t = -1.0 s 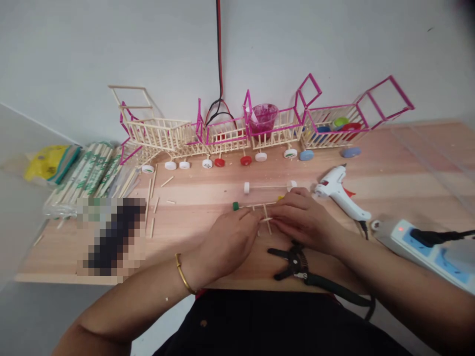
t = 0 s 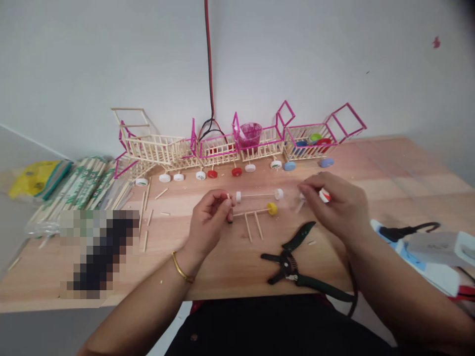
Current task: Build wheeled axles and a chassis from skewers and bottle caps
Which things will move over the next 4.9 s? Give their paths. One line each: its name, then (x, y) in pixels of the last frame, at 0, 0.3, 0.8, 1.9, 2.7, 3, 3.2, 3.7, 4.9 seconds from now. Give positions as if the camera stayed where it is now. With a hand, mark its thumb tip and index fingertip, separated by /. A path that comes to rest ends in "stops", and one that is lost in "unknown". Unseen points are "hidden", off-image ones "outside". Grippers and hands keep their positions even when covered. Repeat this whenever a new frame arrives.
wire cutters with dark green handles: (289, 265) (289, 265) (290, 279) (270, 229) (271, 232) (273, 233) (273, 255) (284, 253) (283, 254)
short skewer crosspiece: (229, 198) (230, 196) (233, 199) hidden hidden hidden (243, 207) (249, 213) (254, 221)
left hand: (231, 201)/(230, 199) (231, 200)/(230, 198) (236, 205)/(235, 203) (258, 231)/(259, 235) (259, 236)/(257, 244) (258, 237)/(258, 242) (245, 215)/(246, 210) (244, 216)/(251, 211) (254, 224)/(255, 217)
right hand: (302, 190)/(300, 192) (305, 245)/(290, 219) (317, 286)/(291, 263) (278, 243)/(260, 213) (277, 244)/(261, 216) (281, 243)/(263, 219) (295, 267)/(269, 248) (300, 268)/(281, 249) (262, 223)/(258, 224)

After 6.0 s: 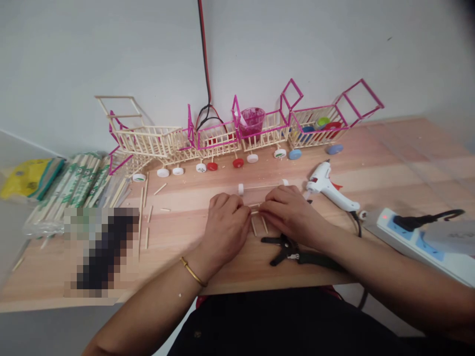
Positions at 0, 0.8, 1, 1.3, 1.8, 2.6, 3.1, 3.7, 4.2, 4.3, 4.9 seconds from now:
white hot glue gun: (327, 186) (327, 186) (327, 186) (327, 186) (327, 186) (327, 186) (327, 186) (324, 184) (320, 191) (319, 193) (310, 216)
right hand: (263, 213)/(261, 213) (266, 211)/(263, 211) (266, 212)/(264, 212) (265, 212)/(264, 213) (265, 212)/(264, 213) (266, 214)/(266, 214) (272, 210)/(268, 208) (323, 193)/(328, 186) unknown

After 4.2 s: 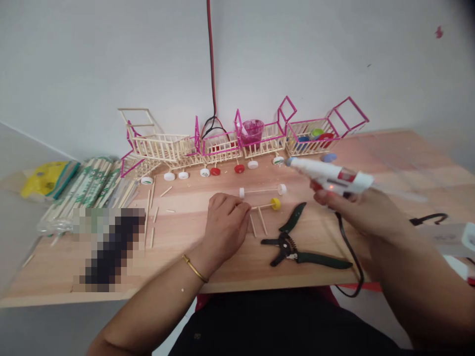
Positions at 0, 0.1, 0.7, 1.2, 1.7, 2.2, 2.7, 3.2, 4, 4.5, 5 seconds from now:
white hot glue gun: (315, 194) (313, 195) (307, 218) (304, 216) (303, 217) (307, 215) (292, 222) (290, 223) (319, 188) stops

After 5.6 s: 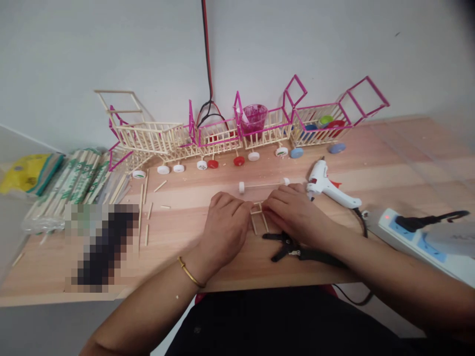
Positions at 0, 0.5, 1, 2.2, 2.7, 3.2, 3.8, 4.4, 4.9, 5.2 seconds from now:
skewer chassis with yellow and green cap wheels: (256, 208) (256, 208) (256, 207) (257, 207) (257, 207) (256, 207) (254, 208) (254, 209) (240, 187) (235, 182)
short skewer crosspiece: (256, 213) (257, 212) (257, 212) (258, 212) (257, 212) (257, 212) (256, 217) (255, 218) (242, 193) (238, 187)
left hand: (249, 212)/(254, 208) (252, 214)/(255, 211) (250, 213)/(254, 209) (249, 210)/(253, 209) (243, 204)/(247, 202) (246, 207)/(250, 200) (247, 212)/(254, 203) (243, 211)/(253, 200) (235, 193)/(235, 186) (230, 190)/(229, 182)
right hand: (264, 210)/(267, 214) (264, 211)/(267, 214) (271, 208)/(271, 211) (273, 206)/(279, 207) (301, 190)/(308, 203) (295, 185)/(297, 195) (280, 196)/(285, 200) (278, 199)/(282, 201) (281, 198)/(282, 203) (273, 201)/(268, 197)

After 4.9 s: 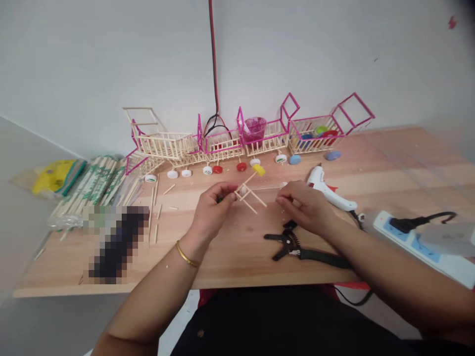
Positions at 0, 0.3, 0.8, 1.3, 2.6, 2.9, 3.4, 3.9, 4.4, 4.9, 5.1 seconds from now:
skewer chassis with yellow and green cap wheels: (243, 189) (238, 184) (237, 186) (251, 191) (251, 192) (257, 203) (253, 203) (255, 204) (247, 200) (247, 202) (251, 202)
skewer axle with two white cap wheels: (264, 189) (263, 189) (263, 203) (267, 202) (266, 195) (268, 185) (278, 179) (271, 188) stops
short skewer crosspiece: (245, 194) (241, 188) (241, 189) (253, 197) (253, 199) (259, 210) (255, 208) (257, 208) (248, 206) (248, 207) (254, 207)
left hand: (238, 194)/(238, 188) (234, 191)/(233, 184) (235, 190)/(231, 184) (244, 198)/(242, 190) (243, 200)/(242, 192) (248, 207)/(249, 198) (244, 205)/(246, 196) (252, 211)/(254, 204) (236, 195)/(238, 189) (237, 205)/(238, 195) (244, 208)/(241, 194)
right hand: (280, 199)/(281, 204) (273, 202)/(268, 199) (272, 208)/(273, 208) (272, 215)/(268, 196) (279, 206)/(278, 205) (278, 202)/(273, 197) (281, 197)/(277, 185) (273, 208)/(269, 208) (285, 197)/(286, 201) (287, 197)/(293, 203) (286, 198)/(291, 204)

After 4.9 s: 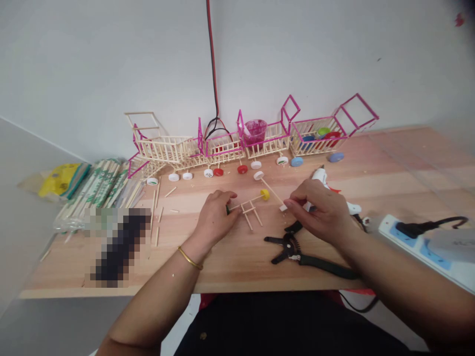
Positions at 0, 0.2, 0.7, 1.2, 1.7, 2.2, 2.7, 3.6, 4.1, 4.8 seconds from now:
skewer chassis with yellow and green cap wheels: (247, 205) (251, 205) (254, 207) (254, 209) (254, 211) (251, 210) (254, 211) stops
short skewer crosspiece: (249, 211) (254, 211) (257, 213) (256, 215) (256, 218) (255, 214) (259, 217) stops
left hand: (238, 208)/(238, 198) (244, 212)/(241, 197) (245, 206)/(250, 205) (247, 207)/(246, 215) (244, 205)/(246, 212) (234, 206)/(244, 206) (246, 213)/(248, 210) (243, 211)/(243, 211) (242, 211)/(245, 210) (235, 191)/(231, 203)
right hand: (287, 201)/(294, 207) (286, 202)/(292, 208) (283, 204)/(287, 209) (281, 205)/(286, 209) (276, 215)/(278, 216) (274, 220)/(274, 221) (270, 232)/(267, 230) (271, 228)/(266, 226) (272, 227)/(267, 225) (277, 217)/(275, 218)

